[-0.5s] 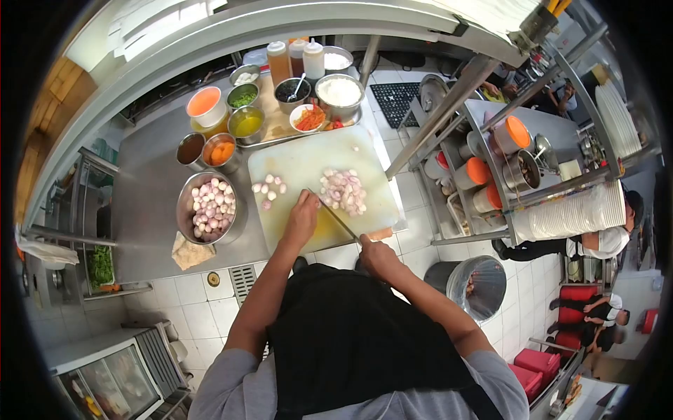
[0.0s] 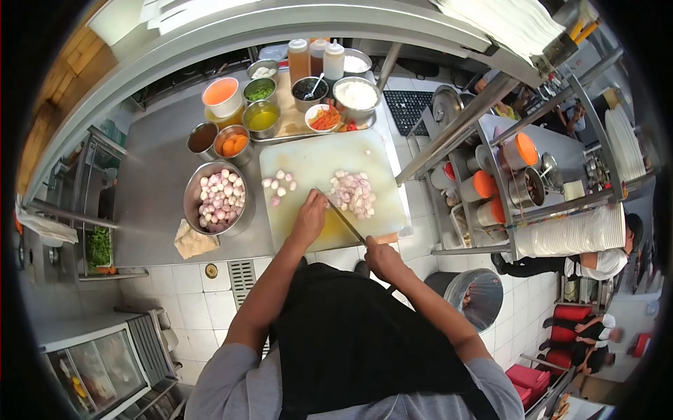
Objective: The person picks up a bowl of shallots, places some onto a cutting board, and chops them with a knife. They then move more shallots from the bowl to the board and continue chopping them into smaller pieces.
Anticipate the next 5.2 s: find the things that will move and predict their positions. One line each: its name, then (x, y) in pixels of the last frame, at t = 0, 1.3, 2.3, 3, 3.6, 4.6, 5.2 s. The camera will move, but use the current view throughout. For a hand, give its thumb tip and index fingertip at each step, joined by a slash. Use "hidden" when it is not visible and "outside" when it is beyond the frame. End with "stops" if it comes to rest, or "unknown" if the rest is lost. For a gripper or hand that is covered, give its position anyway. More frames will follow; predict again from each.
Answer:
left hand: (323, 205)/(325, 201) (322, 205)/(323, 204) (321, 208)/(323, 203) (322, 207)/(322, 204) (313, 204)/(314, 194) (313, 210)/(315, 207) (312, 210)/(313, 209)

